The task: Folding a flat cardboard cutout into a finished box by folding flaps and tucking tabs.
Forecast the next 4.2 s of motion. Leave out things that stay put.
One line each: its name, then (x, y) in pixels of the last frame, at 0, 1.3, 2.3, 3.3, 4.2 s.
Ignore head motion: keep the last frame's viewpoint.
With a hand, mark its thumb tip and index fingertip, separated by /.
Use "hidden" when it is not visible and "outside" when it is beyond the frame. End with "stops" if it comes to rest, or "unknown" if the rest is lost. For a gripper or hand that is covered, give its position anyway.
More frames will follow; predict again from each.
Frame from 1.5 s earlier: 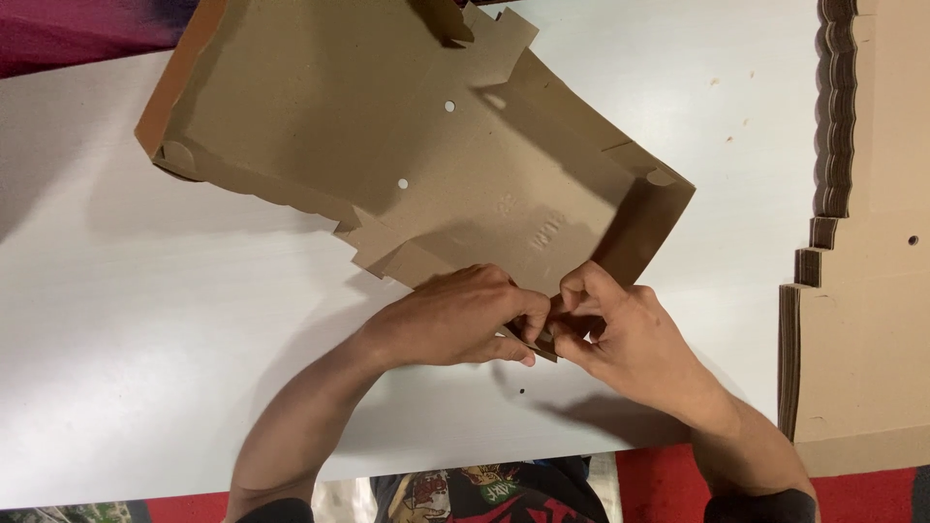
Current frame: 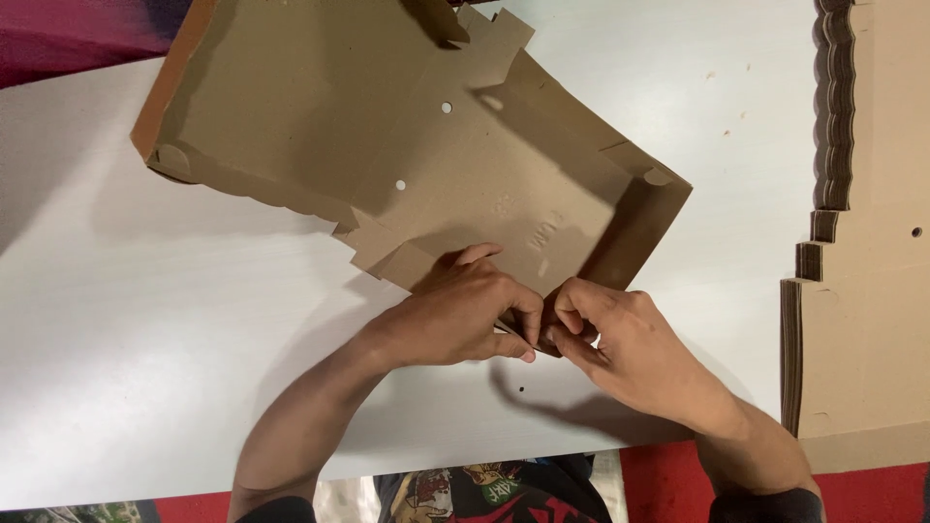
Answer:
brown cardboard box with hinged lid: (426, 153) (425, 154) (426, 168) (422, 173) (428, 254)
left hand: (526, 360)/(525, 351) (531, 335)/(533, 339) (525, 345)/(517, 331) (334, 234)/(310, 210) (385, 353)/(417, 333)
right hand: (557, 330)/(575, 335) (552, 324)/(570, 329) (566, 314)/(575, 303) (534, 315)/(506, 307) (580, 264)/(565, 268)

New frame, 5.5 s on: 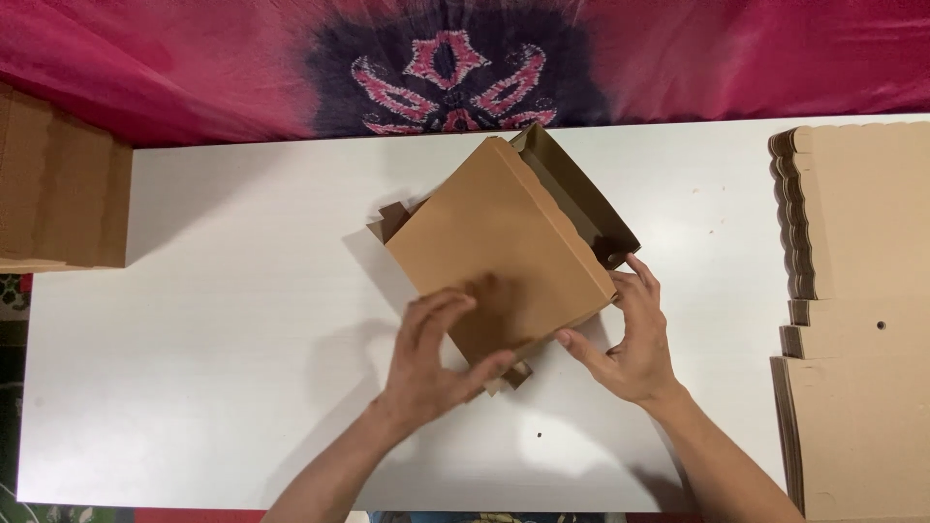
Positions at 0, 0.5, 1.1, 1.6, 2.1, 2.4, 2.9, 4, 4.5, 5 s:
brown cardboard box with hinged lid: (509, 247) (516, 244) (516, 258) (504, 268) (498, 324) (494, 335) (501, 339) stops
left hand: (510, 351)/(466, 300) (438, 245)/(415, 197) (453, 316)/(418, 278) (463, 365)/(425, 324) (416, 382)/(417, 351) (395, 376)/(399, 365) (425, 375)/(412, 354) (429, 387)/(423, 359) (424, 382)/(423, 369) (424, 376)/(418, 363)
right hand: (560, 331)/(588, 290) (571, 316)/(593, 272) (598, 289)/(619, 248) (583, 339)/(613, 284) (589, 436)/(602, 394) (588, 458)/(586, 443) (617, 383)/(633, 348) (555, 386)/(570, 359) (570, 380)/(573, 366) (586, 377)/(592, 369)

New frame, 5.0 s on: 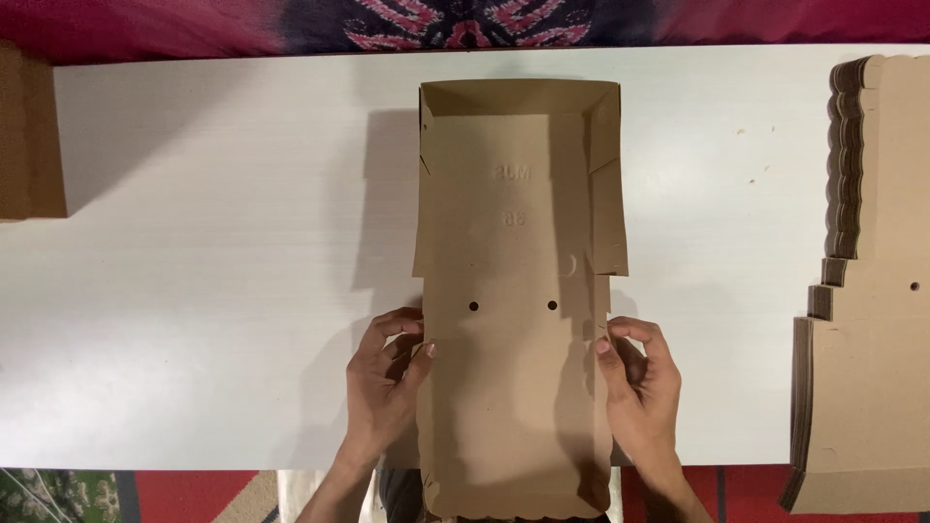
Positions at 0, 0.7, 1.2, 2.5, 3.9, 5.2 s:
brown cardboard box with hinged lid: (514, 299) (514, 306) (515, 332) (515, 325) (492, 284) (500, 256)
left hand: (429, 346)/(421, 331) (457, 370)/(436, 320) (450, 382)/(424, 343) (449, 369)/(428, 300) (476, 318)/(473, 317) (536, 350)/(532, 332)
right hand: (604, 345)/(611, 336) (579, 361)/(608, 323) (588, 380)/(612, 343) (585, 369)/(613, 298) (535, 357)/(560, 357) (543, 360)/(577, 328)

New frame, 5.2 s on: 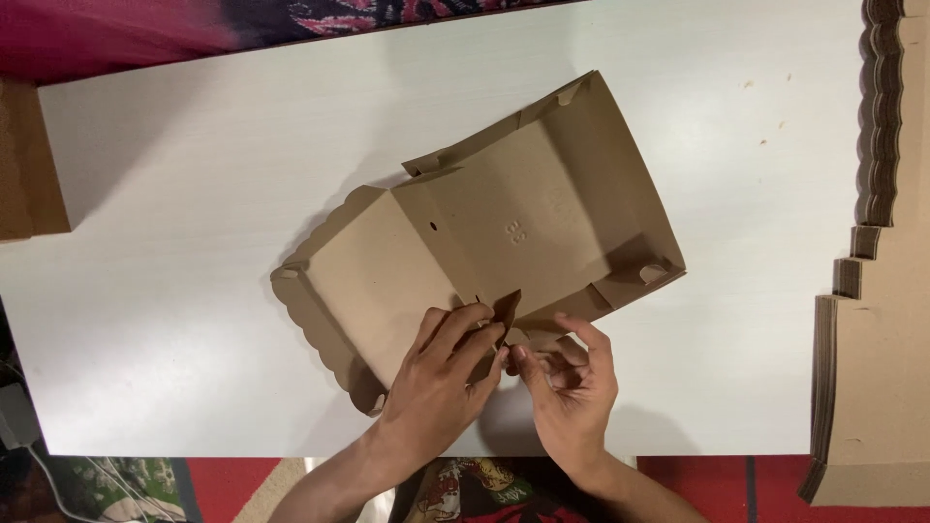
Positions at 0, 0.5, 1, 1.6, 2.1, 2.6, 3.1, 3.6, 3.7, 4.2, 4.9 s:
brown cardboard box with hinged lid: (468, 250) (481, 248) (482, 248) (475, 246) (461, 246) (452, 247) (465, 232) (470, 196) (470, 196) (470, 201) (479, 200)
left hand: (507, 349)/(501, 330) (510, 343)/(512, 331) (510, 346)/(515, 334) (509, 346)/(518, 331) (523, 357)/(505, 335) (517, 354)/(490, 342) (518, 345)/(491, 325) (502, 313)/(486, 294) (502, 315)/(486, 296) (501, 319)/(488, 300) (504, 315)/(494, 301)
right hand: (518, 357)/(555, 322) (523, 350)/(571, 303) (526, 349)/(569, 304) (521, 345)/(561, 310) (561, 332)/(577, 312) (525, 317)/(496, 311) (528, 301)/(505, 306) (503, 275)/(497, 276) (502, 279)/(497, 279) (499, 283)/(505, 281) (514, 277)/(513, 271)

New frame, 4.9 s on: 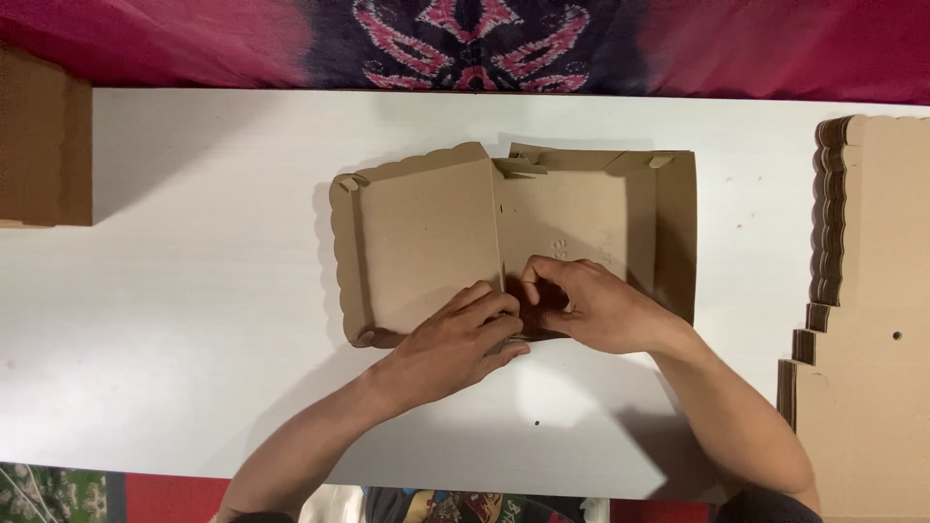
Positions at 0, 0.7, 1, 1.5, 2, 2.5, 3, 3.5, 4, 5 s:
brown cardboard box with hinged lid: (511, 244) (514, 241) (513, 246) (511, 251) (510, 255) (508, 267) (501, 285) (521, 336) (562, 314) (529, 225)
left hand: (526, 348)/(516, 334) (520, 338)/(517, 332) (519, 336)/(515, 333) (513, 337)/(515, 336) (506, 332)/(521, 346) (439, 246)/(402, 192) (398, 264)/(397, 240) (427, 380)/(418, 365) (473, 414)/(465, 399) (502, 315)/(499, 309)
right hand: (535, 315)/(536, 309) (547, 310)/(533, 290) (545, 313)/(530, 294) (540, 319)/(538, 310) (536, 329)/(535, 334) (498, 330)/(496, 284) (499, 342)/(501, 315) (473, 407)/(465, 337) (492, 350)/(471, 327) (543, 305)/(528, 302)

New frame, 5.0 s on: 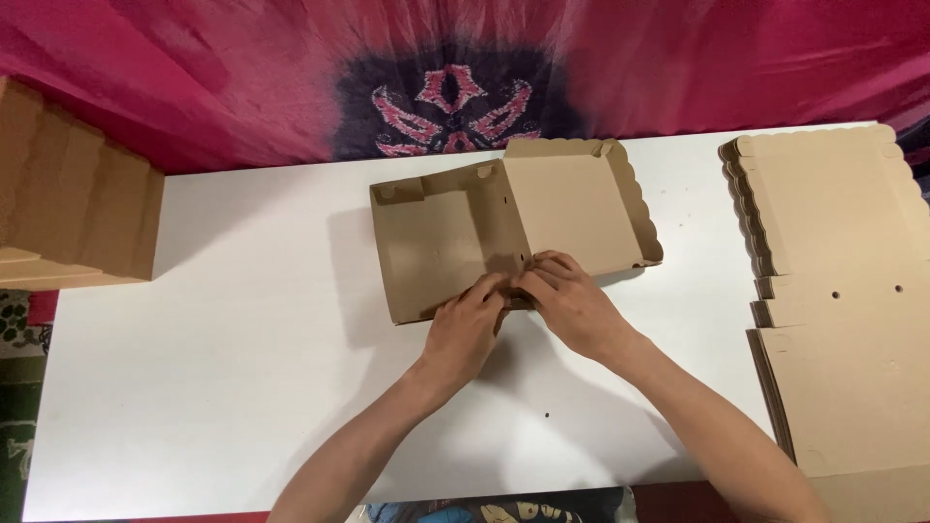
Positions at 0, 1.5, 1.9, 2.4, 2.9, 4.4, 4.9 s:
brown cardboard box with hinged lid: (511, 230) (521, 204) (519, 204) (515, 202) (507, 213) (537, 238) (530, 236)
left hand: (500, 310)/(497, 308) (515, 266)/(524, 271) (517, 268)/(529, 262) (515, 269)/(524, 265) (519, 302)/(514, 289) (525, 328)/(526, 316) (528, 330)/(530, 310)
right hand: (532, 290)/(519, 288) (533, 271)/(539, 289) (538, 275)/(539, 295) (535, 275)/(545, 299) (515, 297)/(533, 283) (550, 291)/(542, 298) (554, 282)/(536, 293)

